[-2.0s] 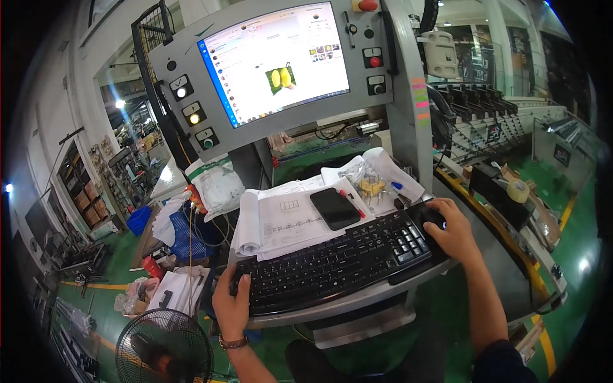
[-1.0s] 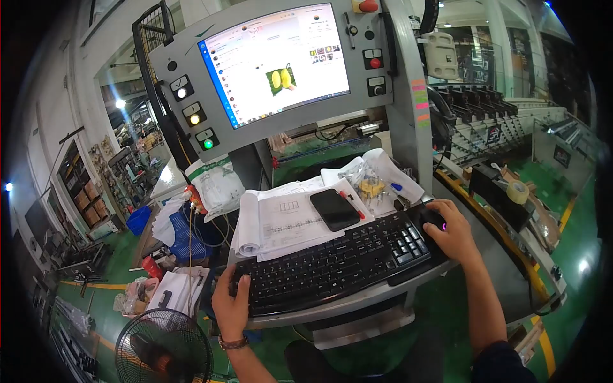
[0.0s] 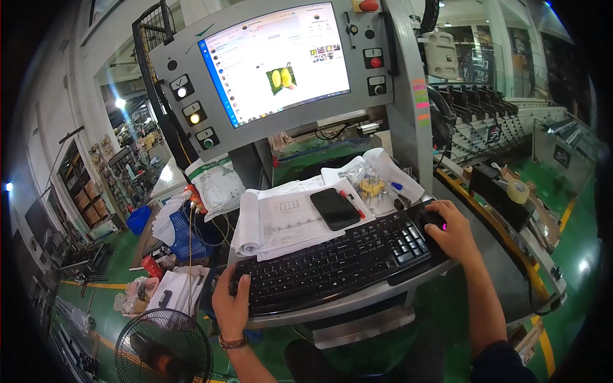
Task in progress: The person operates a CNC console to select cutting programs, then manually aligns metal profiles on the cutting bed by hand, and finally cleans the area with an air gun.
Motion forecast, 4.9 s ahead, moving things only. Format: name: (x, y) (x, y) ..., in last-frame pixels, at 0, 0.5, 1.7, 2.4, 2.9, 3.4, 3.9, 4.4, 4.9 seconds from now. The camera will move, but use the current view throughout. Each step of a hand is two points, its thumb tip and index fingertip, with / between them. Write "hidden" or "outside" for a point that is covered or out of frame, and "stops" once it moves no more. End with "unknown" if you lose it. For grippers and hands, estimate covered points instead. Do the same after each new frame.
left hand: (246, 277)/(233, 266) (246, 276)/(232, 266) (246, 277)/(232, 266) (246, 277)/(232, 265) (267, 297)/(244, 271) (274, 302)/(245, 274) (274, 305)/(246, 275) (274, 309)/(254, 278) (271, 311)/(266, 292)
right hand: (430, 228)/(431, 209) (430, 228)/(430, 209) (431, 229)/(430, 211) (431, 229)/(430, 211) (427, 227)/(428, 210) (429, 227)/(429, 209) (430, 226)/(430, 208) (426, 228)/(425, 216) (306, 299)/(301, 278)

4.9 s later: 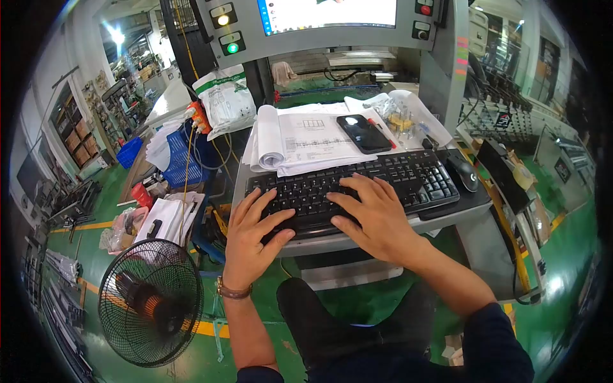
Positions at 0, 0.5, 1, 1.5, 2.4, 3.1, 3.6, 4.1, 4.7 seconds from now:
left hand: (293, 236)/(289, 212) (291, 234)/(274, 199) (293, 232)/(271, 194) (295, 232)/(271, 193) (296, 228)/(266, 200) (293, 229)/(269, 190) (291, 224)/(260, 188) (285, 213)/(258, 189) (278, 212)/(255, 194)
right hand: (339, 223)/(334, 198) (333, 206)/(333, 188) (340, 230)/(334, 221) (360, 227)/(358, 207) (302, 213)/(300, 198) (413, 194)/(421, 172) (464, 176)/(467, 152) (459, 176)/(463, 154) (461, 178)/(463, 157)

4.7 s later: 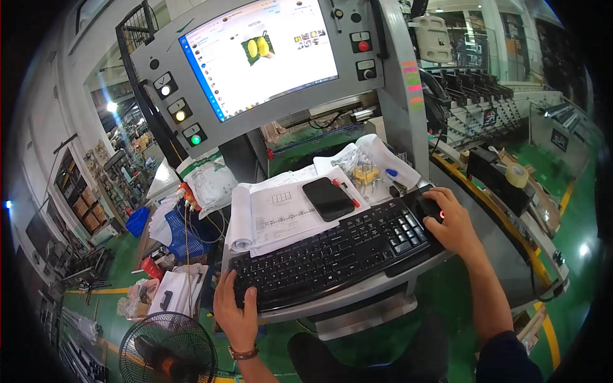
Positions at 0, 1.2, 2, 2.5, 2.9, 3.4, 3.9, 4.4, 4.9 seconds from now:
left hand: (252, 289)/(232, 275) (252, 289)/(233, 275) (260, 293)/(233, 276) (263, 300)/(235, 289) (264, 300)/(235, 287) (264, 300)/(235, 286) (263, 300)/(245, 282) (270, 303)/(245, 275) (267, 307)/(245, 293)
right hand: (430, 220)/(429, 197) (430, 221)/(428, 197) (428, 217)/(429, 197) (304, 282)/(305, 262) (298, 299)/(293, 288) (288, 297)/(287, 278) (297, 305)/(294, 287) (308, 307)/(300, 289) (309, 299)/(305, 274)

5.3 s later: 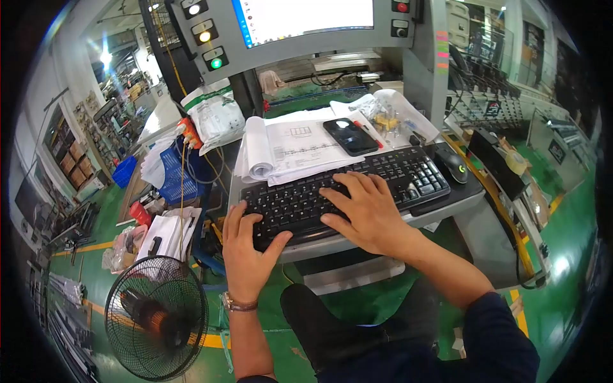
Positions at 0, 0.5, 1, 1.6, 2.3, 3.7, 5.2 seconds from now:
left hand: (284, 237)/(257, 216) (282, 236)/(253, 208) (279, 229)/(249, 210) (308, 293)/(285, 282) (312, 296)/(289, 287) (351, 300)/(337, 286) (537, 332)/(528, 329)
right hand: (327, 220)/(328, 192) (368, 212)/(378, 187) (452, 163)/(456, 133) (448, 165)/(452, 146) (446, 163)/(451, 146) (466, 153)/(467, 143) unknown

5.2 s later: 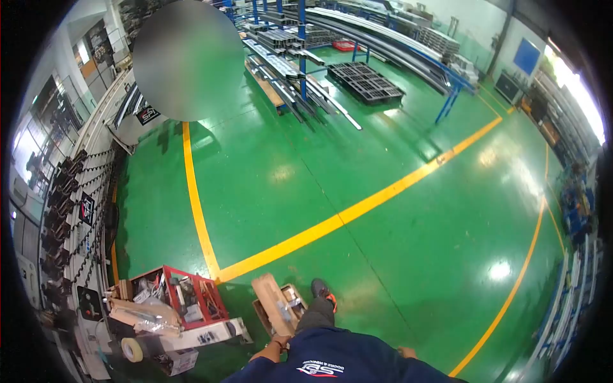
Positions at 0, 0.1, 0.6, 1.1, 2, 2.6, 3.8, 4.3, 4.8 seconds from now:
long black metal profile with white film: hidden hidden (154, 79) (154, 79) (154, 79) (154, 79) (154, 74) (148, 84) (131, 99)
left hand: (291, 331)/(285, 337) (290, 307)/(286, 317) (261, 184)/(259, 191) (229, 181)/(232, 191) (180, 120)/(180, 127) (152, 109)/(149, 113) (149, 89)/(147, 96) (141, 97)/(138, 100) (121, 115)/(114, 118)
right hand: (394, 343)/(392, 344) (405, 315)/(403, 317) (350, 190)/(351, 195) (271, 103)/(273, 106) (217, 91)/(218, 93) (186, 88)/(187, 89) (160, 76)/(160, 81) (155, 84)/(152, 88) (138, 104)/(136, 105)

